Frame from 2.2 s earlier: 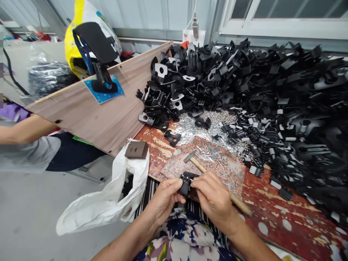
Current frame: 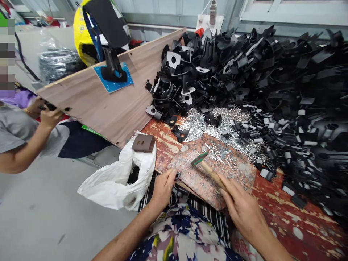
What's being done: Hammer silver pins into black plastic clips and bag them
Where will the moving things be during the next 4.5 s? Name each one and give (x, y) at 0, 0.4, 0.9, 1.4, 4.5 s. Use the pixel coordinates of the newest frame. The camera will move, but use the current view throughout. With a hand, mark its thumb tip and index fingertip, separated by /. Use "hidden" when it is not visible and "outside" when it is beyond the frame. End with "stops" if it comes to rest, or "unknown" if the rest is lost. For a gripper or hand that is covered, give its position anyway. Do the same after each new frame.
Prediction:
wooden-handled hammer: (216, 178) (218, 172) (214, 182) (204, 182) hidden
right hand: (224, 191)/(218, 174) (229, 182)/(221, 166) (226, 195)/(215, 178) (219, 194)/(208, 176) unknown

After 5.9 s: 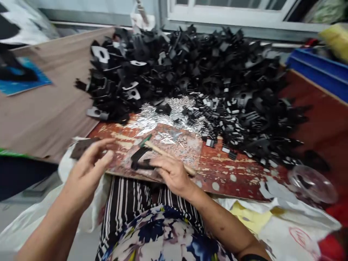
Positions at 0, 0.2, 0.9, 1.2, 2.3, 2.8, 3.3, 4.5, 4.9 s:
black plastic clip: (141, 159) (152, 170) (152, 170) (149, 167) (159, 165) (151, 164) (143, 171) (146, 168) (140, 169)
small black plastic latch: hidden hidden (224, 149) (191, 150) (159, 164) (150, 167) (141, 172) (141, 169) (133, 170)
right hand: (158, 167)/(147, 166) (168, 172)/(157, 170) (223, 152)/(223, 148) (191, 153)/(187, 147) (167, 164)/(158, 157) (158, 171)/(149, 165) (174, 135)/(173, 138) (182, 146)/(179, 147) (188, 146)/(184, 145)

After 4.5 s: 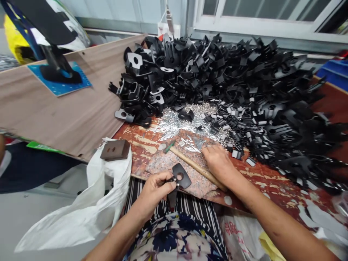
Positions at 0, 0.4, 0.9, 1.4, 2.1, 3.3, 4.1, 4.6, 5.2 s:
wooden-handled hammer: (195, 166) (195, 166) (195, 166) (195, 166) (195, 166) (190, 165) (187, 173) (186, 173) (202, 187)
black plastic clip: (179, 180) (175, 181) (174, 180) (172, 176) (177, 173) (151, 187) (158, 189) (187, 170) hidden
small black plastic latch: (175, 181) (168, 181) (171, 184) (166, 181) (170, 182) hidden hidden hidden hidden
left hand: (176, 183)/(171, 193) (170, 180)/(172, 184) (172, 182)/(169, 190) (163, 169)/(171, 176) (170, 173)/(172, 175) (142, 179)/(146, 176) (149, 170)/(156, 177) (162, 169)/(165, 165) (166, 174)/(165, 171)
right hand: (208, 156)/(204, 157) (215, 157)/(211, 156) (180, 187)/(172, 185) (187, 180)/(182, 180) (177, 185)/(170, 183) (192, 169)/(195, 167) (196, 183)/(189, 169) (197, 175)/(194, 176) (190, 117)/(183, 112)

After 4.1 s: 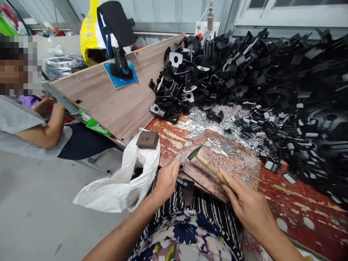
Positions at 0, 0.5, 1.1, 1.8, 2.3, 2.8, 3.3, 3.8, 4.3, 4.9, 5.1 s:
wooden-handled hammer: (217, 174) (214, 174) (201, 195) stops
black plastic clip: (185, 183) (218, 170) hidden hidden hidden hidden hidden hidden hidden hidden hidden
black plastic clip: (215, 116) (215, 116) (215, 116) (204, 164) (216, 180) (230, 185) (226, 186) (218, 180) (215, 177) (221, 188) (213, 182)
small black plastic latch: hidden hidden hidden (293, 176) (292, 178) (232, 183) (227, 186) (216, 182) (214, 181) (210, 177) (208, 176)
left hand: (179, 164)/(183, 171) (193, 165)/(194, 162) (195, 170)/(192, 168) (209, 176)/(203, 177) (217, 184)/(210, 188) (237, 189)/(233, 194) (231, 190)/(232, 196) (217, 185)/(215, 191) (217, 187)/(213, 190) (221, 202)/(221, 208) (216, 193)/(212, 199)
right hand: (225, 186)/(217, 170) (229, 178)/(225, 178) (221, 118)/(214, 113) (291, 175)/(297, 181) (288, 181)/(284, 174) (236, 184)/(234, 183) (231, 189)/(229, 188) (239, 169)/(231, 164) (251, 154)/(249, 155) (225, 215)/(224, 197) (228, 177)/(224, 174)

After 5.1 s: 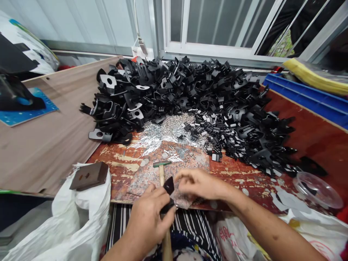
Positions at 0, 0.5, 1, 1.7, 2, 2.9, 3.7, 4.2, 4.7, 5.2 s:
wooden-handled hammer: (165, 210) (165, 210) (165, 210) (165, 210) (165, 210) (180, 191) (155, 212) (160, 203) stops
black plastic clip: (168, 194) (161, 185) (153, 180) (144, 185) (132, 206) (144, 209) (146, 209) (147, 206) hidden hidden
small black plastic latch: (159, 191) (155, 190) (147, 188) (134, 202) (128, 208) hidden hidden hidden hidden hidden
silver pin: hidden hidden (162, 177) (140, 199) (131, 209) hidden hidden hidden hidden hidden
left hand: (170, 204)/(167, 213) (157, 190)/(155, 199) (144, 179)/(150, 186) (141, 189)/(141, 196) (129, 215)/(122, 203) (133, 190)/(137, 201) (131, 190)/(138, 198) (137, 192)/(146, 190) (139, 173)/(137, 167) (142, 180)/(144, 173)
right hand: (180, 182)/(178, 180) (189, 150)/(187, 152) (173, 174)/(163, 175) (135, 207)/(137, 213) (148, 213)/(145, 216) (192, 212)/(185, 194) (186, 216)/(173, 198) (157, 223)/(149, 209) (214, 164)/(214, 160) (204, 180)/(202, 173)

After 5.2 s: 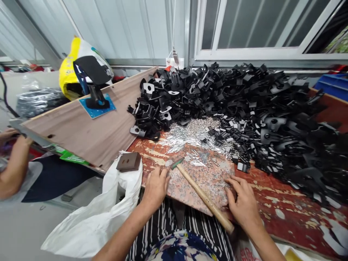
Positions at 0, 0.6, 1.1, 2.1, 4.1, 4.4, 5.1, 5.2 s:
black plastic clip: hidden hidden (143, 109) (146, 114) (197, 215) (195, 212) (195, 199) (200, 195)
small black plastic latch: hidden hidden hidden hidden (258, 156) (253, 160) (218, 171) (219, 169)
left hand: (168, 174)/(169, 169) (154, 146)/(155, 140) (148, 109)/(146, 106) (143, 108)/(146, 111) (190, 208)/(190, 205) (185, 201)/(188, 201) (193, 202)/(192, 203) (199, 200)/(197, 205)
right hand: (229, 188)/(226, 180) (203, 203)/(200, 187) (210, 194)/(197, 179) (224, 199)/(211, 183) (262, 161)/(252, 154) (255, 167)/(245, 162) (224, 175)/(215, 167) (224, 174)/(215, 168)

